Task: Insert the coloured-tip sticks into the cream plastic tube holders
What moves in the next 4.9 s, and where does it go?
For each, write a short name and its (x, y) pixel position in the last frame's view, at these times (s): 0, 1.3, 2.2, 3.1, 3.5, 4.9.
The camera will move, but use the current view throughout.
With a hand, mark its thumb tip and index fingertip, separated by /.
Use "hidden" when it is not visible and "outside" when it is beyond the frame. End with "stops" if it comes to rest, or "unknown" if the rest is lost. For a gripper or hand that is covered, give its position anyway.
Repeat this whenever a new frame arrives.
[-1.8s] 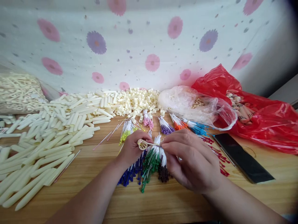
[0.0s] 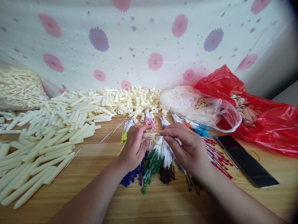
cream plastic tube holder: (149, 136) (148, 133) (150, 136) (146, 142) (140, 139) (148, 142)
orange-tipped stick: hidden hidden hidden (156, 140) (153, 141) (173, 146)
left hand: (149, 140)/(153, 128) (149, 136)/(151, 129) (152, 140)/(153, 133) (156, 144)/(152, 150) (155, 140)/(154, 149) (154, 145)/(155, 137)
right hand: (166, 137)/(160, 136) (200, 120)/(196, 120) (184, 122)/(182, 122) (158, 140)/(153, 137) (161, 138)/(155, 133) (185, 155)/(181, 157)

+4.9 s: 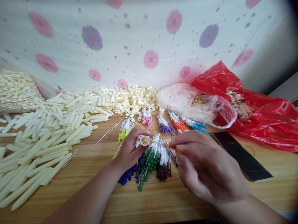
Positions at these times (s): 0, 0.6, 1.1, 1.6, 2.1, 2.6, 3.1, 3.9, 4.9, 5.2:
cream plastic tube holder: (142, 141) (144, 143) (148, 142) (147, 137) (147, 132) (141, 126) (136, 123) (134, 122) (133, 121) (136, 135)
orange-tipped stick: (163, 144) (162, 148) (155, 143) (149, 137) (148, 133) hidden hidden hidden hidden hidden
light-blue-tipped stick: hidden hidden hidden hidden hidden hidden hidden hidden (193, 114) (158, 154)
left hand: (148, 143)/(150, 136) (151, 146)/(152, 140) (149, 147)/(153, 136) (147, 141)/(147, 132) (147, 136)/(144, 130) (137, 129)/(138, 129) (133, 127)/(134, 127) (135, 125)/(137, 125) (135, 126)/(139, 125) (148, 141)/(146, 143)
right hand: (176, 152)/(169, 154) (171, 156)/(167, 158) (161, 146)/(156, 145) (158, 138)/(157, 139) (157, 135)/(154, 135) (200, 118)/(195, 119) (194, 122)/(193, 123) (200, 122)/(198, 122) (210, 118)/(197, 117) (168, 150)/(164, 150)

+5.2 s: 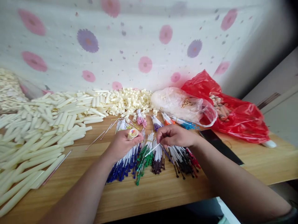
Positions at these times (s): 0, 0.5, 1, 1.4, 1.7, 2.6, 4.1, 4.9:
cream plastic tube holder: (133, 134) (131, 136) (134, 142) (139, 142) (142, 143) (144, 138) (119, 123) (130, 132)
light-blue-tipped stick: (153, 150) (147, 138) (169, 130) (158, 145) (154, 142) (151, 139) hidden hidden
left hand: (144, 139)/(142, 142) (146, 140)/(148, 139) (146, 137)/(146, 136) (147, 138)/(147, 139) (148, 141)/(148, 139) (145, 142)/(146, 134) (129, 124)/(128, 126) (143, 139)/(144, 141)
right hand: (161, 146)/(159, 146) (154, 133)/(152, 128) (183, 130)/(186, 128) (164, 152)/(162, 155) (157, 147)/(152, 149) (155, 140)/(153, 139) (134, 153)/(139, 154) (141, 137)/(145, 135)

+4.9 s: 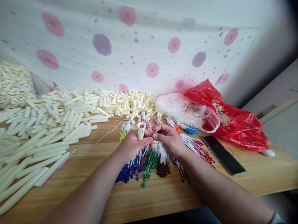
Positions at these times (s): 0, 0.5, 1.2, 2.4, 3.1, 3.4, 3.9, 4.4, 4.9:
cream plastic tube holder: (141, 131) (142, 133) (148, 140) (156, 134) stops
dark-blue-tipped stick: (151, 138) (155, 139) (172, 138) (157, 134) stops
left hand: (154, 138)/(154, 141) (156, 142)/(154, 146) (156, 138)/(155, 139) (152, 137)/(153, 129) (152, 136)/(152, 130) (153, 137)/(153, 131) (153, 136)/(151, 130) stops
right hand: (153, 136)/(156, 134) (159, 137)/(156, 134) (181, 146)/(175, 148) (167, 135)/(163, 133) (166, 133)/(164, 133) (165, 132)/(163, 134) (164, 131)/(162, 134) stops

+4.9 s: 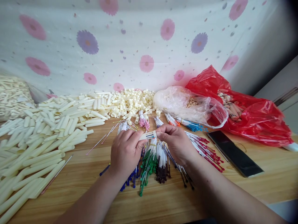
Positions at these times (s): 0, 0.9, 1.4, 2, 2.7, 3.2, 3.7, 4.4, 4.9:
cream plastic tube holder: (149, 136) (147, 134) (122, 126) (119, 130) (149, 141) (155, 144) (138, 137) (143, 143) (142, 147)
green-tipped stick: hidden hidden hidden hidden hidden hidden (151, 137) (154, 144) (165, 151)
left hand: (146, 139)/(144, 132) (145, 137)/(145, 135) (133, 130)/(131, 130) (133, 131)/(131, 134) (149, 147)/(153, 146) (153, 151)/(152, 154) (153, 146)/(150, 149) (153, 145)/(153, 146) (152, 144)/(150, 146)
right hand: (155, 133)/(157, 136) (156, 132)/(156, 137) (190, 132)/(189, 132) (175, 171)/(176, 177) (152, 161)/(153, 161) (151, 177)/(150, 176) (151, 136)/(153, 126) (157, 139)/(158, 141) (178, 160)/(171, 161)

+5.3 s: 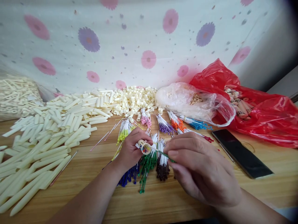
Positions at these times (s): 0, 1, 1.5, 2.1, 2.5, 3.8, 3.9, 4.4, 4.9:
cream plastic tube holder: (144, 147) (151, 137) (149, 136) (151, 138) (151, 137) (134, 141) (133, 142) (137, 143) (131, 143)
green-tipped stick: (161, 153) (154, 137) (151, 135) (153, 137) (152, 136) hidden hidden hidden hidden
black-tipped stick: hidden hidden hidden hidden hidden hidden hidden (172, 143) (181, 160)
left hand: (152, 143)/(152, 145) (150, 139)/(149, 137) (149, 139)/(146, 136) (150, 141)/(145, 135) (151, 141)/(146, 140) (149, 142)/(141, 147) (148, 142)/(140, 148) (149, 144)/(141, 148) (150, 145)/(151, 134)
right hand: (171, 164)/(161, 169) (161, 135)/(159, 137) (159, 133)/(155, 134) (159, 135)/(160, 138) (158, 133)/(160, 140) (181, 164)/(176, 156) (173, 154)/(170, 146) (179, 146)/(173, 139) (167, 164)/(169, 160)

